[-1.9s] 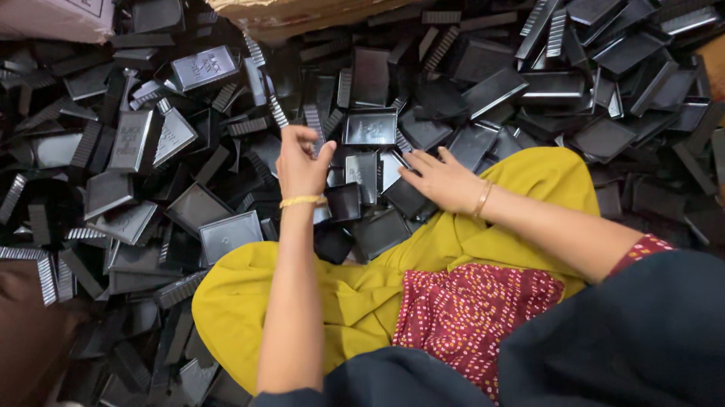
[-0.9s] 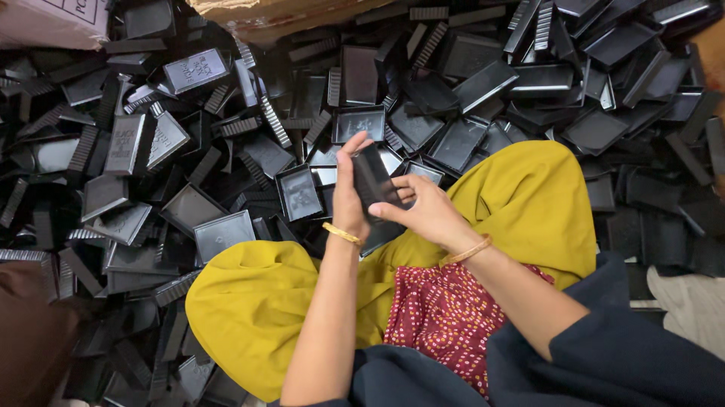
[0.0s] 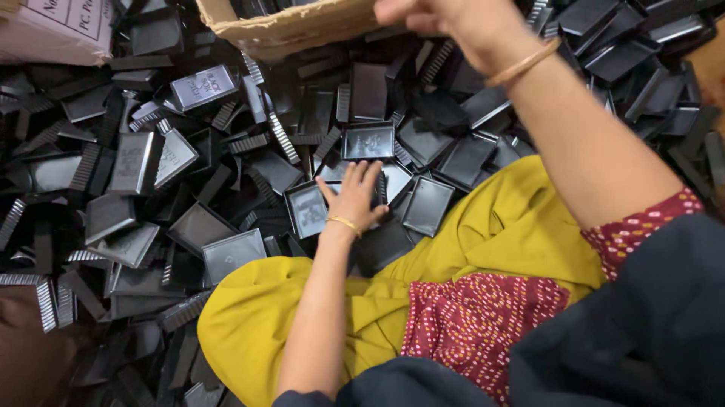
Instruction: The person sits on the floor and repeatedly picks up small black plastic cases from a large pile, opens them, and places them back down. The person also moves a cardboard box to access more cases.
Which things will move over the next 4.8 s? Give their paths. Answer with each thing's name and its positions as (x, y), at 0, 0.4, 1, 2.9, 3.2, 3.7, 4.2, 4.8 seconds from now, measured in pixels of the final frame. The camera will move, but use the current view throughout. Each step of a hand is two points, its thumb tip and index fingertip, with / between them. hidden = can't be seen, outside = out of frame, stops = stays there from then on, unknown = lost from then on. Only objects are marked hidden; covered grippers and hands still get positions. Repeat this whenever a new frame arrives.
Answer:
black plastic case half: (360, 194) (362, 199) (369, 187) (379, 30) hidden hidden hidden hidden
black plastic case half: (439, 111) (440, 108) (424, 143) (379, 20) hidden hidden hidden hidden
black plastic case half: (308, 209) (308, 209) (308, 209) (300, 199) (307, 195) (337, 192) (356, 202) (363, 203)
black plastic case half: hidden hidden hidden (437, 109) (435, 107) (413, 146) (367, 198) (371, 200)
left hand: (384, 207)/(374, 161) (380, 224)/(383, 170) (332, 174)/(374, 166) (351, 190)/(336, 198) (346, 195)/(337, 196) (304, 175)/(325, 150) (321, 176)/(342, 155) (333, 174)/(357, 159)
right hand: (401, 25)/(400, 37) (455, 121)/(445, 96) (444, 159)/(452, 139) (432, 56)/(423, 60) (434, 129)/(436, 107) (425, 167)/(434, 144) (369, 229)/(370, 189) (380, 226)/(374, 190)

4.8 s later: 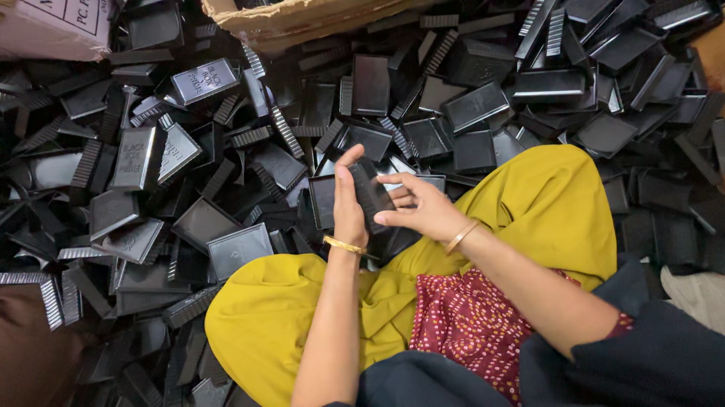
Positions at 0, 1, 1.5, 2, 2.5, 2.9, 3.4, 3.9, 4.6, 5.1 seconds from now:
black plastic case half: hidden (370, 214) (386, 205) (374, 197) (374, 199) (373, 201) (377, 209) hidden hidden hidden
black plastic case half: hidden hidden (407, 173) (386, 191) (386, 195) (386, 197) (380, 196) hidden hidden hidden
black plastic case half: (324, 201) (324, 201) (324, 201) (324, 201) (324, 201) (324, 201) (324, 201) (324, 201) (367, 196) (365, 195)
black plastic case half: hidden hidden hidden (431, 194) (431, 194) (431, 194) (431, 194) (431, 194) (405, 152) (376, 188)
left hand: (337, 167)/(360, 152) (355, 195)/(355, 184) (373, 192)/(371, 162) (337, 170)/(364, 159) (338, 174)/(361, 156) (338, 176)/(358, 158) (338, 167)/(344, 180) (401, 198)/(392, 194) (325, 169)/(355, 157) (328, 173)/(351, 156)
right hand: (385, 219)/(379, 184) (436, 136)/(445, 132) (407, 187)/(413, 158) (374, 224)/(388, 172) (374, 227)/(387, 182) (374, 228)/(389, 187) (387, 222)/(395, 202) unknown

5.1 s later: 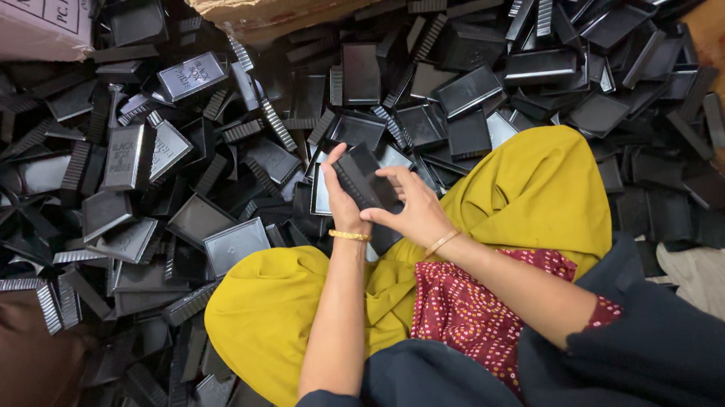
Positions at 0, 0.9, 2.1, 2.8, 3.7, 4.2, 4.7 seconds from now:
black plastic case half: hidden (333, 185) (350, 179) (360, 200) (362, 171) (356, 133) hidden
black plastic case half: hidden hidden (362, 173) (361, 186) (360, 157) (356, 122) hidden
left hand: (322, 165)/(345, 147) (326, 177)/(306, 162) (310, 163)/(336, 142) (305, 164)/(334, 178) (318, 158)/(333, 171) (353, 162)/(344, 159) (330, 161)/(327, 140)
right hand: (366, 214)/(381, 175) outside (367, 213)/(371, 175) (375, 209)/(379, 185) (382, 186)/(379, 173) (399, 118)/(396, 119) (411, 171)/(414, 162)

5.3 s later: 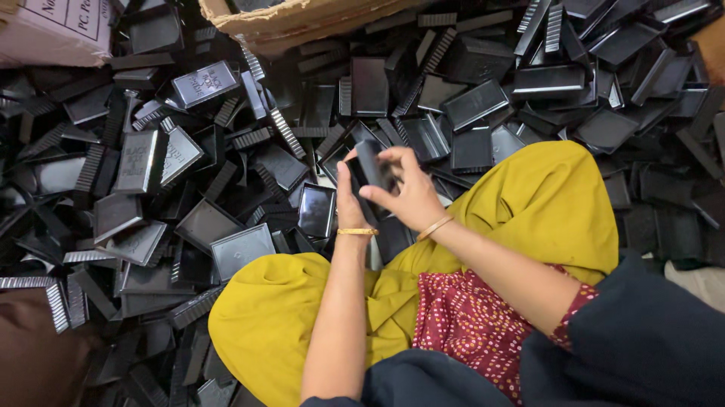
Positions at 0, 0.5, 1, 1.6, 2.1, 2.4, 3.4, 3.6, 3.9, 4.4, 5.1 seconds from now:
black plastic case half: (361, 187) (369, 206) (362, 143) hidden hidden hidden hidden hidden hidden hidden hidden
black plastic case half: (375, 170) (375, 197) (362, 132) hidden hidden hidden hidden hidden hidden hidden hidden
black plastic case half: hidden hidden hidden (349, 159) (330, 148) (334, 188) (374, 203) (370, 202) (385, 187) hidden hidden
black plastic case half: hidden hidden hidden hidden (358, 201) (368, 193) (383, 201) (374, 191) (385, 178) hidden hidden
black plastic case half: hidden hidden hidden hidden hidden hidden hidden hidden hidden (342, 183) (366, 189)
left hand: (340, 166)/(359, 151) (329, 162)/(353, 175) (346, 167)/(345, 174) (376, 198)/(363, 164) (306, 170)/(293, 146) (297, 171)/(311, 152) (341, 158)/(367, 169) (326, 159)/(350, 176) (327, 158)/(330, 169) (371, 173)/(355, 172) (344, 159)/(365, 150)
right hand: (367, 192)/(388, 156) (379, 196)/(374, 192) (387, 127)/(400, 116) (412, 178)/(407, 176) (376, 199)/(388, 185) (374, 194)/(386, 181) (376, 195)/(373, 197) (376, 216)/(382, 194) (381, 170)/(399, 155) (399, 217)/(392, 210) (380, 191)/(399, 157)

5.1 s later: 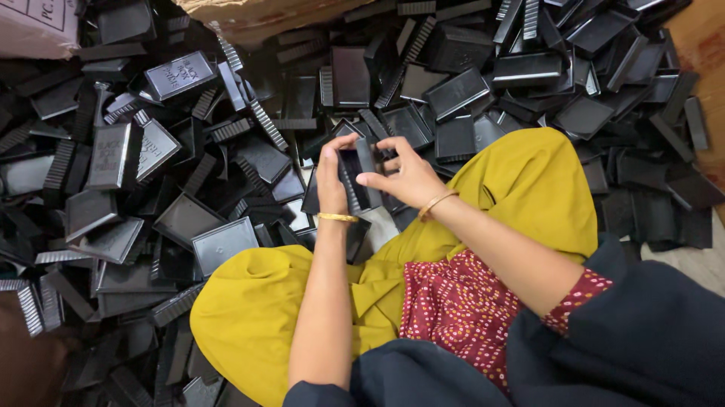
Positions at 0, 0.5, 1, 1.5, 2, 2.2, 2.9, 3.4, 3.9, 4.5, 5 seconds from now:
black plastic case half: (351, 181) (360, 182) (363, 195) hidden hidden hidden hidden hidden hidden hidden hidden
black plastic case half: hidden hidden hidden (337, 187) (333, 163) (325, 162) (359, 168) (360, 197) hidden hidden hidden
black plastic case half: hidden hidden hidden hidden (443, 117) (447, 119) (370, 159) (363, 186) hidden hidden hidden
black plastic case half: hidden hidden hidden hidden hidden hidden hidden hidden (362, 157) (345, 150) (345, 152)
black plastic case half: hidden hidden hidden hidden hidden hidden hidden hidden hidden (396, 128) (369, 143)
left hand: (327, 151)/(349, 141) (337, 151)/(357, 138) (323, 152)/(340, 165) (319, 175)/(313, 171) (328, 165)/(322, 134) (301, 161)/(303, 130) (334, 153)/(357, 140) (318, 157)/(335, 168) (336, 156)/(329, 137) (348, 167)/(331, 144) (331, 149)/(355, 134)
right hand: (365, 182)/(383, 148) (360, 193)/(376, 159) (375, 209)/(384, 190) outside (463, 126)/(435, 92) (468, 124)/(434, 98) (359, 188)/(385, 172) (374, 215)/(388, 203) unknown

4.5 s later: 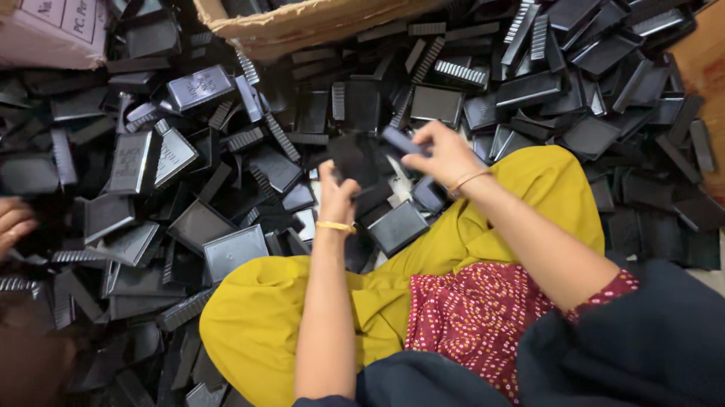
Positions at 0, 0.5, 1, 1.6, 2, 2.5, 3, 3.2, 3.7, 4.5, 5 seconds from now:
black plastic case half: (355, 162) (354, 164) (361, 178) (357, 199) hidden hidden hidden hidden hidden hidden hidden
black plastic case half: (404, 142) (378, 156) (373, 172) (360, 188) hidden hidden hidden hidden hidden hidden hidden
black plastic case half: hidden hidden hidden hidden (372, 182) (331, 172) (335, 178) (349, 183) (368, 189) hidden hidden
black plastic case half: hidden hidden hidden hidden (399, 227) (398, 217) (393, 204) (369, 178) (375, 187) hidden hidden
left hand: (356, 179)/(341, 156) (341, 161)/(364, 147) (339, 158)/(344, 135) (312, 165)/(330, 174) (372, 177)/(363, 163) (307, 168)/(303, 145) (292, 160)/(315, 144) (317, 156)/(338, 138) (342, 160)/(357, 150) (383, 207)/(378, 192) (381, 205)/(367, 194)
right hand: (407, 169)/(419, 151) (369, 175)/(396, 140) (360, 184)/(385, 156) (367, 216)/(372, 197) (412, 31)/(406, 54) (419, 211)/(401, 187) (394, 217)/(388, 175) (371, 196)/(378, 149) (372, 186)/(367, 163) unknown

